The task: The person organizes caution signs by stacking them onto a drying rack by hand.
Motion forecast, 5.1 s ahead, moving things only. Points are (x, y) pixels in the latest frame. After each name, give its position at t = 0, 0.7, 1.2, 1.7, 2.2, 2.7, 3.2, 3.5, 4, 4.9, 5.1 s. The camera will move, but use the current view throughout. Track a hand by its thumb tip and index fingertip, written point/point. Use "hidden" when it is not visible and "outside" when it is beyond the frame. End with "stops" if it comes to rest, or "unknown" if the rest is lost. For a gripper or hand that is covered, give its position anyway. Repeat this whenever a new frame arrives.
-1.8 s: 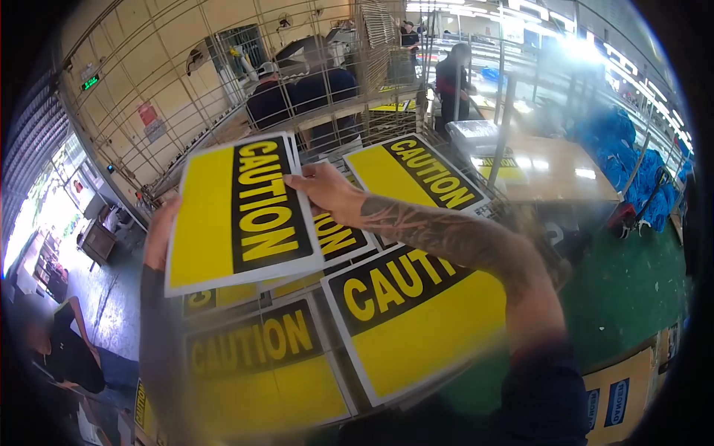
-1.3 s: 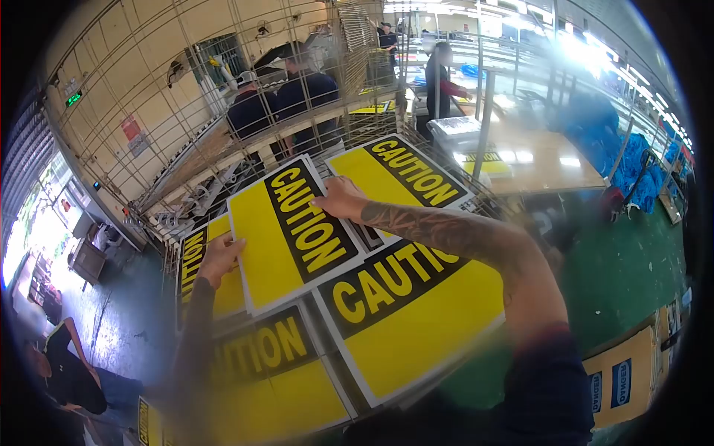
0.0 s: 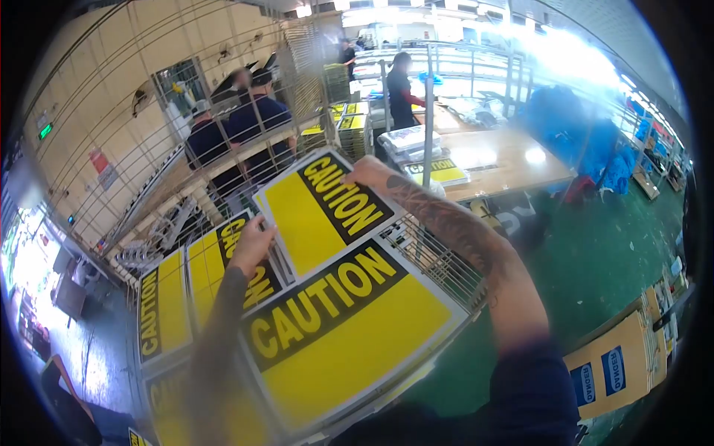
stack of yellow caution signs: (326, 210) (338, 297) (356, 335) (357, 340) (363, 339) (278, 331) (247, 359) outside outside hidden hidden
wire drying rack shelf: hidden hidden hidden hidden hidden hidden hidden hidden hidden outside (221, 420)
left hand: (277, 227)/(264, 216) (224, 396)/(215, 369) (255, 399)/(210, 364) (264, 374)/(223, 338) (256, 353)/(225, 321) (206, 382)/(148, 360) outside unknown
right hand: (342, 179)/(354, 179) (323, 243)/(303, 239) (337, 297)/(313, 270) (370, 250)/(373, 224) (407, 276)/(414, 243) (411, 235)/(403, 209) (372, 304)/(362, 270) outside outside outside outside/(296, 442)

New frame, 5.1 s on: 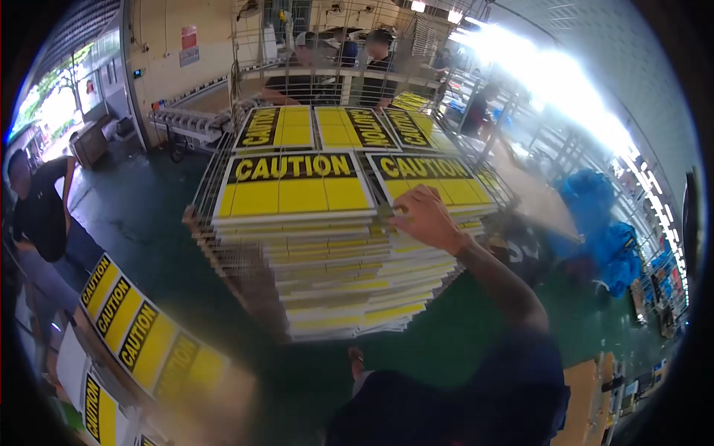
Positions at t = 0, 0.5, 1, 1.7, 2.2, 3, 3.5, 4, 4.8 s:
stack of yellow caution signs: (295, 184) (297, 190) (272, 168) (371, 83) (281, 78) (330, 77) (420, 188) (425, 205) (432, 180)
wire drying rack shelf: (357, 167) (354, 47) (319, 32) hidden hidden hidden hidden hidden hidden
left hand: (193, 396)/(188, 386) (255, 189)/(226, 160) (207, 158)/(200, 146) (253, 138)/(240, 122) (199, 82)/(201, 74) (254, 61)/(252, 58) (390, 152)/(381, 145) (390, 168)/(378, 154) (406, 137)/(393, 131)
right hand: (396, 214)/(401, 205) outside (328, 140)/(313, 117) (420, 80)/(416, 76) (370, 58)/(359, 60) (404, 65)/(401, 64) (480, 176)/(483, 170) (480, 200)/(485, 186) (485, 145)/(482, 138)

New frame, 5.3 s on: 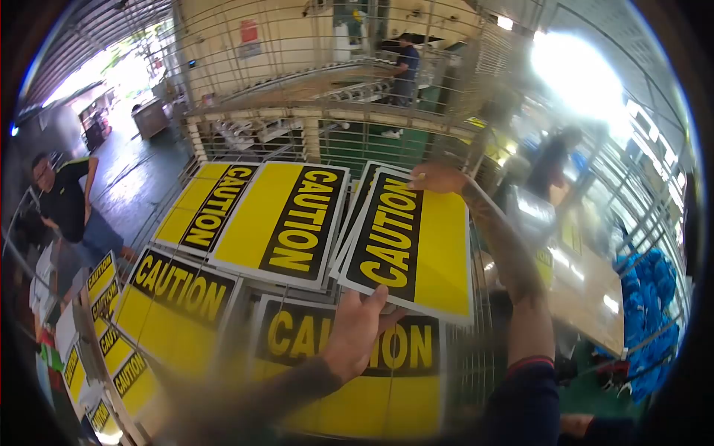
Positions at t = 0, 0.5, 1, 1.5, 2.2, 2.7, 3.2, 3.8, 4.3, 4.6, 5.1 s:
stack of yellow caution signs: (411, 243) (402, 251) (342, 247) (298, 253) (479, 356) (151, 381) outside outside outside stops
left hand: (384, 287)/(388, 278) (364, 287)/(359, 273) (273, 299)/(283, 285) (205, 280)/(218, 265) (281, 184)/(287, 152) (42, 278)/(53, 272) unknown
right hand: (409, 186)/(413, 177) (409, 185)/(420, 183) (346, 166)/(350, 150) (337, 153)/(329, 154) (549, 441)/(549, 412) outside/(298, 436) outside outside outside outside outside

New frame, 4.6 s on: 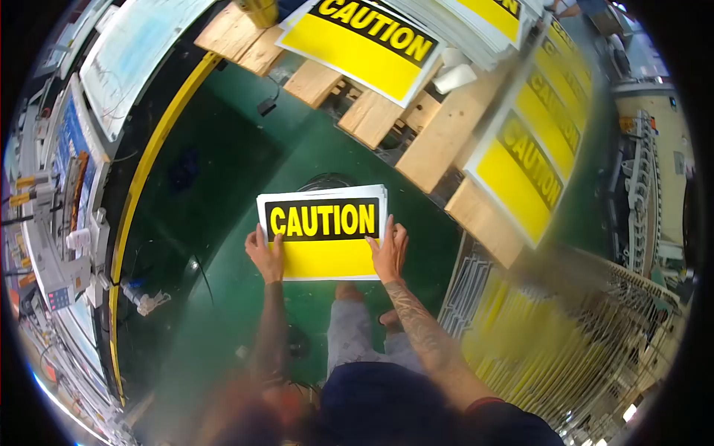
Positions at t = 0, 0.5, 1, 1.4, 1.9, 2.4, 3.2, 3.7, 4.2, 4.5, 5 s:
stack of yellow caution signs: (325, 234) (329, 238) (315, 245) (306, 244) (329, 249) (336, 248) (324, 226) (337, 233) (431, 325) hidden hidden
left hand: (279, 236)/(258, 225) (279, 246)/(264, 229) (260, 251)/(251, 240) (235, 257)/(232, 232) (240, 269)/(251, 259) (239, 259)/(248, 252) (274, 225)/(262, 225) (287, 219)/(281, 215) (477, 288)/(479, 269) (620, 379)/(622, 375) unknown
right hand: (370, 240)/(392, 215) (375, 241)/(386, 235) (372, 254)/(384, 232) (395, 244)/(388, 233) (404, 249)/(386, 241) (402, 252)/(388, 242) (366, 228)/(379, 216) (369, 235)/(383, 234) (554, 444)/(553, 444) outside unknown

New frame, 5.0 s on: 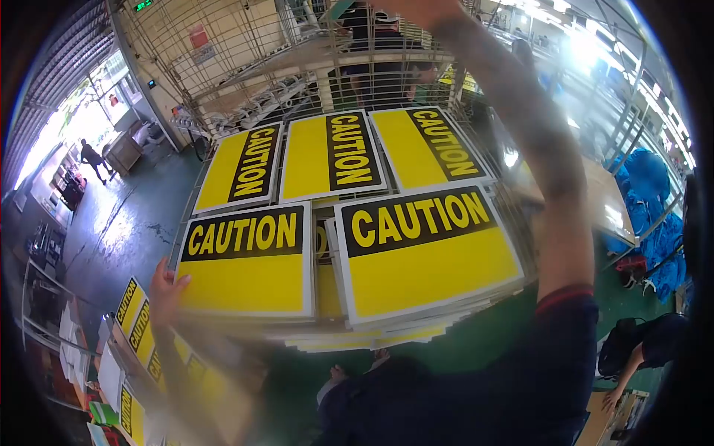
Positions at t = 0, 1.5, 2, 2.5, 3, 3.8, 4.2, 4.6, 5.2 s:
stack of yellow caution signs: hidden (424, 250) (436, 215) (433, 157) (412, 114) (342, 172) (299, 106) (282, 140) (261, 172)

